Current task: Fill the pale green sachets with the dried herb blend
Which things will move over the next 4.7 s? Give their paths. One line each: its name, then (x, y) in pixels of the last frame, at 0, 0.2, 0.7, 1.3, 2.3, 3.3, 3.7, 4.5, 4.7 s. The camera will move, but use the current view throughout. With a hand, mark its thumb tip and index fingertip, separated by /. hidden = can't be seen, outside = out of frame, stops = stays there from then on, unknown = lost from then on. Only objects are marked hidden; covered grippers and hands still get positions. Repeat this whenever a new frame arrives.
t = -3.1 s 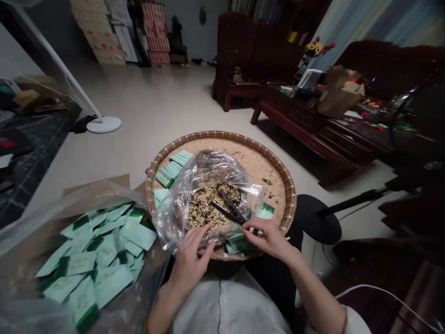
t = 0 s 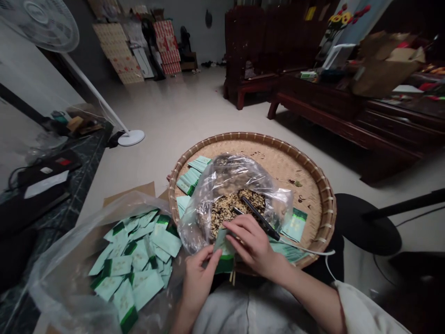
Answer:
pale green sachet: (224, 250) (224, 255) (218, 250) (221, 242) (199, 244) (209, 233) (223, 222) (214, 218) (207, 221)
left hand: (220, 250)/(224, 253) (220, 252)/(224, 256) (210, 251)/(211, 251) (200, 244)/(199, 232) (208, 245)/(200, 226) (212, 236)/(208, 219) (226, 225)/(222, 209) (219, 220)/(209, 205) (215, 221)/(204, 206)
right hand: (231, 236)/(223, 224) (232, 239)/(222, 229) (231, 243)/(227, 246) (231, 237)/(229, 257) (237, 240)/(224, 214) (239, 223)/(232, 219) (241, 212)/(231, 213) (235, 202)/(226, 202) (234, 234)/(222, 226)

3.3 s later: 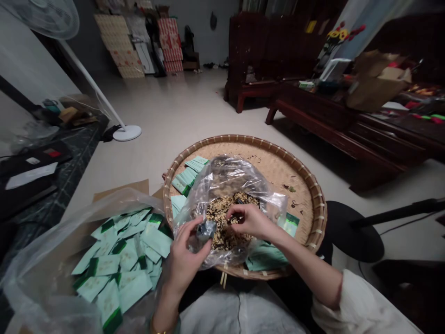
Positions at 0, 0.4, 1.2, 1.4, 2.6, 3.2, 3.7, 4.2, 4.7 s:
pale green sachet: (202, 234) (218, 224) (208, 219) (202, 222) (213, 223) (216, 233) (216, 226) (224, 235) (222, 233)
left hand: (206, 237)/(203, 220) (220, 226)/(217, 211) (214, 222)/(204, 206) (209, 222)/(199, 207) (218, 225)/(213, 207) (219, 238)/(221, 214) (220, 219)/(210, 217) (218, 217)/(213, 219) (220, 222)/(216, 219)
right hand: (234, 226)/(227, 222) (237, 215)/(226, 215) (231, 204)/(222, 204) (228, 237)/(216, 227) (227, 215)/(215, 211) (233, 234)/(226, 238) (232, 228)/(228, 211) (226, 226)/(233, 235) (221, 219)/(229, 227)

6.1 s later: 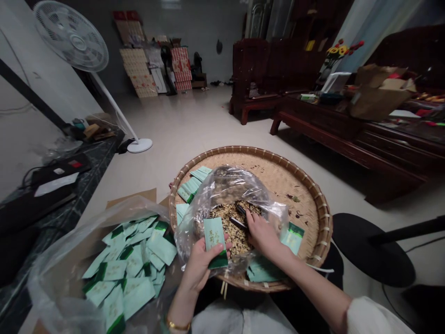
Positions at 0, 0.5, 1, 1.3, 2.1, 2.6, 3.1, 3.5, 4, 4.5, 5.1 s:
pale green sachet: (215, 241) (217, 243) (224, 249) (223, 237) (221, 239) (217, 234) (223, 238) (215, 234) (118, 262) stops
pale green sachet: hidden hidden hidden hidden hidden hidden hidden hidden hidden (263, 272) (241, 250)
left hand: (227, 244)/(224, 236) (229, 246)/(225, 239) (237, 254)/(232, 247) (221, 247)/(223, 253) (218, 248)/(218, 255) (214, 245)/(214, 252) (219, 251)/(218, 258) (209, 249)/(210, 254) (185, 247)/(182, 239) (215, 255)/(216, 250) (232, 255)/(230, 244)
right hand: (254, 232)/(245, 211) (252, 227)/(245, 217) (237, 232)/(230, 228) (237, 224)/(236, 228) (236, 228)/(234, 226) (242, 217)/(243, 224) (240, 216)/(235, 214) (236, 211)/(234, 225) (263, 259)/(256, 266) (255, 265)/(253, 265) (245, 237)/(247, 243)

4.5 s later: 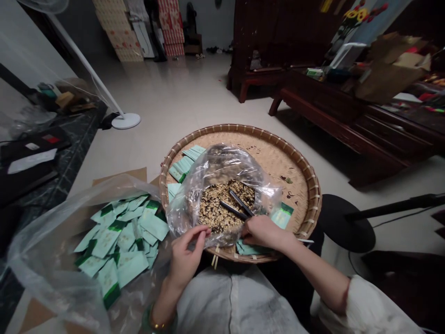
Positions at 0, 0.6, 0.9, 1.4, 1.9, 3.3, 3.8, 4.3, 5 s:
pale green sachet: (252, 246) (233, 228) (222, 229) (221, 234) (208, 217) (208, 222) (208, 216) (206, 216) (193, 220)
left hand: (206, 233)/(208, 228) (224, 233)/(221, 223) (218, 227)/(210, 241) (219, 226)/(213, 239) (202, 223)/(203, 222) (206, 227)/(208, 209) (207, 224)/(204, 206) (201, 225)/(202, 208) (195, 225)/(188, 211)
right hand: (245, 240)/(243, 240) (237, 216)/(239, 222) (225, 214)/(214, 202) (224, 218)/(215, 210) (222, 213)/(219, 216) (213, 218)/(214, 231) (208, 200)/(203, 198) (210, 206)/(220, 216) (215, 207)/(198, 197)

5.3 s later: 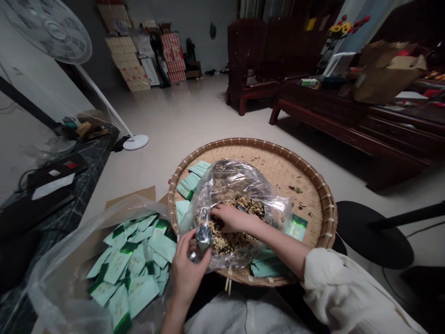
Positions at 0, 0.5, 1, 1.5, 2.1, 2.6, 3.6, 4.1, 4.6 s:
pale green sachet: (201, 242) (200, 241) (205, 238) (220, 229) (217, 231) (217, 231) (204, 233) (205, 233) (215, 232)
left hand: (205, 246)/(197, 231) (205, 245)/(197, 231) (208, 242)/(201, 226) (220, 235)/(218, 218) (222, 234)/(217, 218) (220, 235)/(214, 221) (214, 234)/(204, 217) (214, 236)/(205, 218) (218, 237)/(212, 216)
right hand: (223, 230)/(209, 219) (221, 230)/(211, 221) (228, 223)/(221, 217) (237, 221)/(229, 218) (225, 229)/(214, 226) (228, 233)/(216, 226) (230, 253)/(222, 251) (228, 249)/(221, 249) (237, 226)/(234, 224)

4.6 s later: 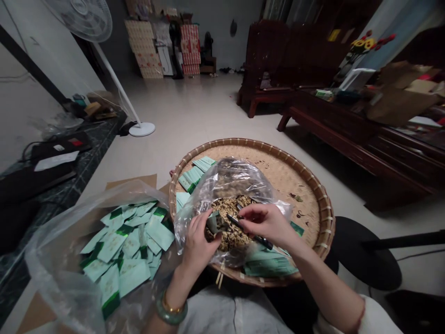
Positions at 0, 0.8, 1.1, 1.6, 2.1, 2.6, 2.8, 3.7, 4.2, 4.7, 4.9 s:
pale green sachet: (213, 225) (218, 224) (217, 225) (218, 224) (213, 230) (224, 226) (222, 223) (217, 224) (215, 231) (222, 243) (223, 243)
black handheld heat sealer: (252, 232) (252, 232) (252, 232) (252, 232) (252, 232) (252, 232) (252, 232) (246, 221) (249, 213) (239, 226) (239, 225)
left hand: (215, 231)/(213, 210) (218, 230)/(216, 210) (218, 229)/(216, 210) (219, 230)/(216, 210) (222, 232)/(214, 212) (219, 243)/(219, 232) (221, 242)/(220, 229) (218, 225)/(221, 226) (221, 238)/(220, 229) (228, 246)/(229, 237) (228, 247)/(229, 237)
right hand: (237, 222)/(234, 220) (241, 223)/(232, 226) (231, 224)/(218, 220) (237, 218)/(223, 216) (224, 236)/(223, 232) (237, 219)/(244, 227) (236, 210)/(235, 205) (243, 225)/(242, 215) (251, 224)/(248, 209) (242, 230)/(234, 222) (241, 228)/(234, 220)

